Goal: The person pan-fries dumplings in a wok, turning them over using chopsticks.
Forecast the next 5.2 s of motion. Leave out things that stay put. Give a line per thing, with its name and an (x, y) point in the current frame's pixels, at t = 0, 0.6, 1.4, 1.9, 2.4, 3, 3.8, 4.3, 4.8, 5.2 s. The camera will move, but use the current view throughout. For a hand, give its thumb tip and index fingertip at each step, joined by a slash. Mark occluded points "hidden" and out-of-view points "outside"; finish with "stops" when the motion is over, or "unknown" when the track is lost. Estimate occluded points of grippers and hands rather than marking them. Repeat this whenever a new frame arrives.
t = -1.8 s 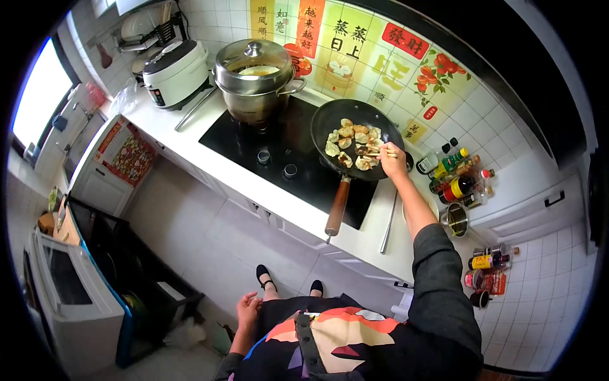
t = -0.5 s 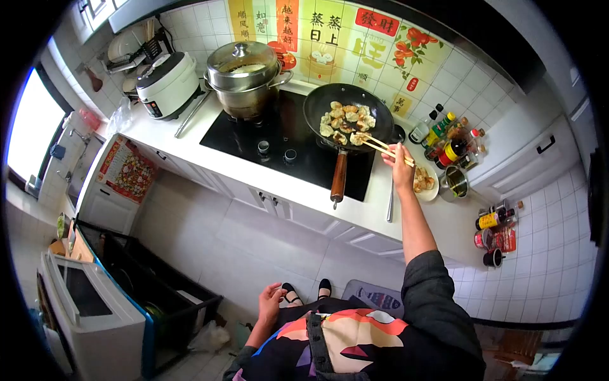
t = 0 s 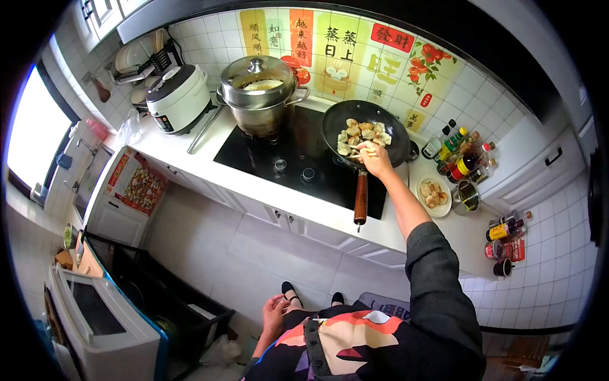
wooden chopsticks: (364, 150) (369, 143) (359, 131) (361, 124) (370, 132) (362, 132) (397, 165) (385, 148) (400, 150) (389, 153)
left hand: (283, 301)/(283, 295) (257, 281)/(258, 276) (268, 278)/(269, 273) (252, 287)/(252, 283) (257, 282)/(257, 277) (254, 283)/(255, 278) (274, 265)/(276, 259) (292, 275)/(292, 270) (296, 280)/(296, 275) (294, 279)/(294, 274)
right hand: (363, 150)/(360, 148) (375, 137)/(372, 137) (361, 133)/(359, 131) (363, 121)/(362, 122) (373, 128)/(370, 128) (359, 128)/(357, 130) (401, 161)/(398, 163) (388, 143)/(387, 145) (405, 144)/(401, 146) (392, 147)/(389, 150)

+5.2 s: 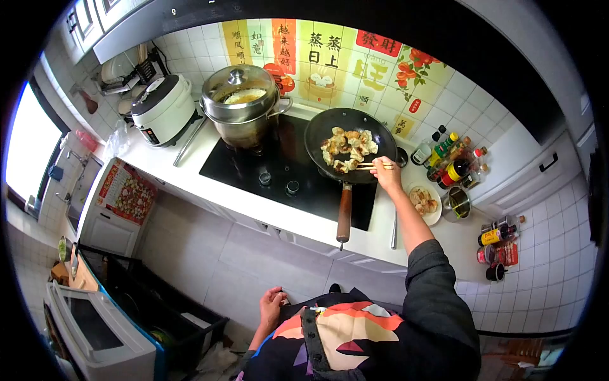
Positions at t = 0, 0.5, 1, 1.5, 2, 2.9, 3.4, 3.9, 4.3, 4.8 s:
wooden chopsticks: (375, 166) (373, 134) (375, 128) (366, 128) (374, 129) (372, 121) (395, 143) (403, 179) (441, 210) (441, 202)
pan-fried dumpling: hidden hidden (350, 130) (350, 130) (356, 133) (351, 126) (366, 136) (374, 171) (418, 197) (417, 196)
left hand: (280, 294)/(280, 289) (280, 296)/(279, 291) (288, 303)/(286, 298) (288, 305)/(287, 301) (285, 302)/(284, 297) (289, 305)/(287, 300) (283, 298)/(282, 293) (266, 293)/(267, 288) (261, 298)/(262, 292) (271, 300)/(272, 294)
right hand: (377, 159)/(375, 162) (374, 131)/(373, 130) (377, 121)/(376, 123) (370, 122)/(368, 125) (376, 125)/(374, 127) (376, 116)/(374, 117) (401, 139)/(397, 139) (411, 175)/(406, 175) (447, 208)/(444, 207) (448, 199)/(446, 197)

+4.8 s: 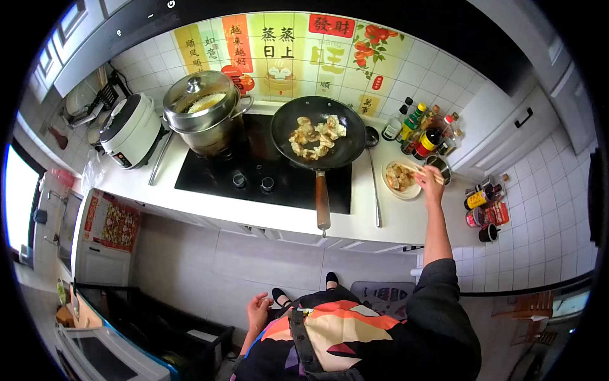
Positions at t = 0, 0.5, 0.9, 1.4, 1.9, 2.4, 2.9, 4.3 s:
wooden chopsticks: (419, 172) (351, 146) (360, 149) (376, 150) (431, 188) (436, 191) (352, 145) (319, 111)
right hand: (425, 169)/(423, 167) (356, 140)/(353, 141) (363, 142)/(361, 145) (384, 143)/(380, 145) (438, 184)/(437, 184) (439, 187)/(436, 186) (359, 140)/(355, 141) (321, 108)/(318, 108)

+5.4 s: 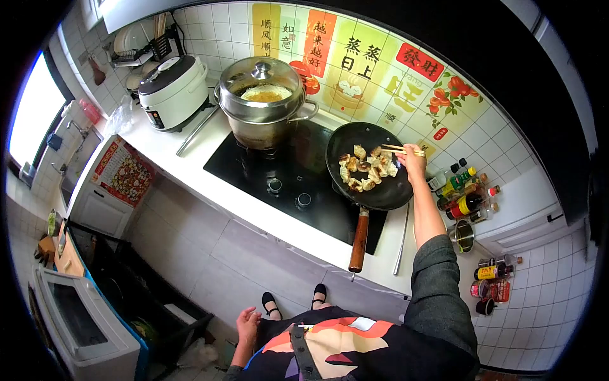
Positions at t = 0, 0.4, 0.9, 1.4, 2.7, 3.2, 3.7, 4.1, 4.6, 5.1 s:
wooden chopsticks: (402, 150) (391, 151) (404, 153) (452, 236) (390, 164) (403, 180) (404, 178) (395, 173) (405, 178) (395, 174)
pan-fried dumpling: (376, 151) (375, 153) (373, 139) (439, 218) hidden hidden hidden hidden hidden hidden
right hand: (407, 146)/(404, 146) (396, 145)/(394, 148) (421, 154)/(415, 153) (468, 245)/(464, 244) (397, 161)/(393, 160) (406, 172)/(404, 173) (409, 174)/(406, 173) (400, 169)/(396, 169) (411, 174)/(407, 174) (403, 170)/(399, 170)

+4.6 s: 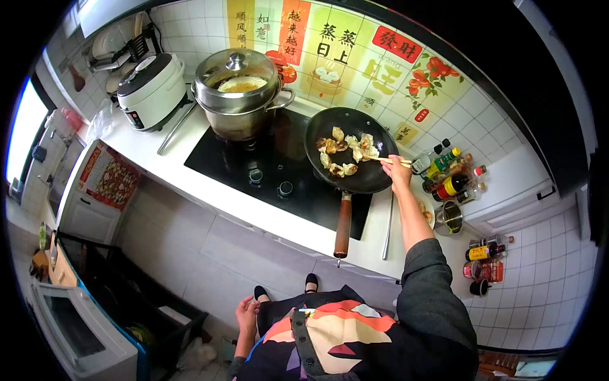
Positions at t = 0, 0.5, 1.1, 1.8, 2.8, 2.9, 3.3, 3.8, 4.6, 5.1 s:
wooden chopsticks: (386, 160) (376, 157) (375, 168) (389, 175) (383, 188) (388, 178) (382, 175) (386, 184) (365, 167) (352, 162)
pan-fried dumpling: (349, 169) (349, 169) (349, 169) (360, 173) (356, 180) (355, 180) (358, 171) (362, 174) hidden hidden
right hand: (393, 156)/(389, 157) (384, 152)/(380, 152) (379, 167)/(375, 165) (396, 170)/(393, 171) (388, 187)/(388, 188) (392, 180)/(391, 181) (385, 175)/(385, 175) (389, 185)/(390, 184) (369, 164)/(366, 164) (358, 160)/(358, 160)

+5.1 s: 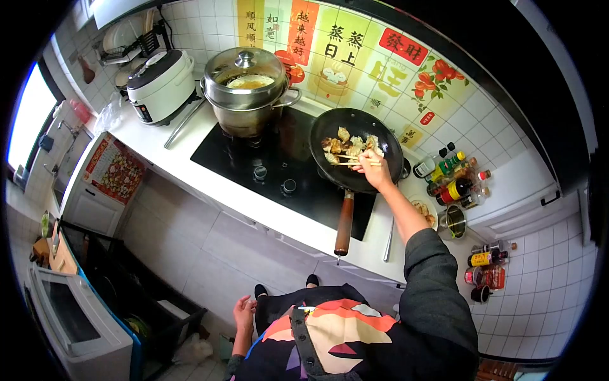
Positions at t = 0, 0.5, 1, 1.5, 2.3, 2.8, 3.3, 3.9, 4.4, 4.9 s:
wooden chopsticks: (356, 161) (366, 184) (371, 163) (371, 160) (366, 144) (354, 150) (359, 138) (351, 145) (362, 142) (363, 139)
pan-fried dumpling: (331, 158) (340, 164) (344, 162) (339, 166) stops
left hand: (250, 302)/(249, 296) (250, 302)/(249, 297) (251, 298)/(249, 293) (250, 300)/(249, 295) (247, 302)/(246, 297) (243, 296)/(242, 291) (239, 295)/(238, 290) (238, 295)/(237, 290) (236, 298)/(235, 293) (234, 298)/(234, 293)
right hand: (362, 159)/(362, 159) (370, 185)/(370, 183) (377, 159)/(372, 159) (379, 155)/(375, 155) (374, 140)/(373, 140) (357, 151)/(355, 151) (362, 135)/(358, 134) (352, 143)/(350, 141) (367, 137)/(366, 136) (371, 135)/(368, 137)

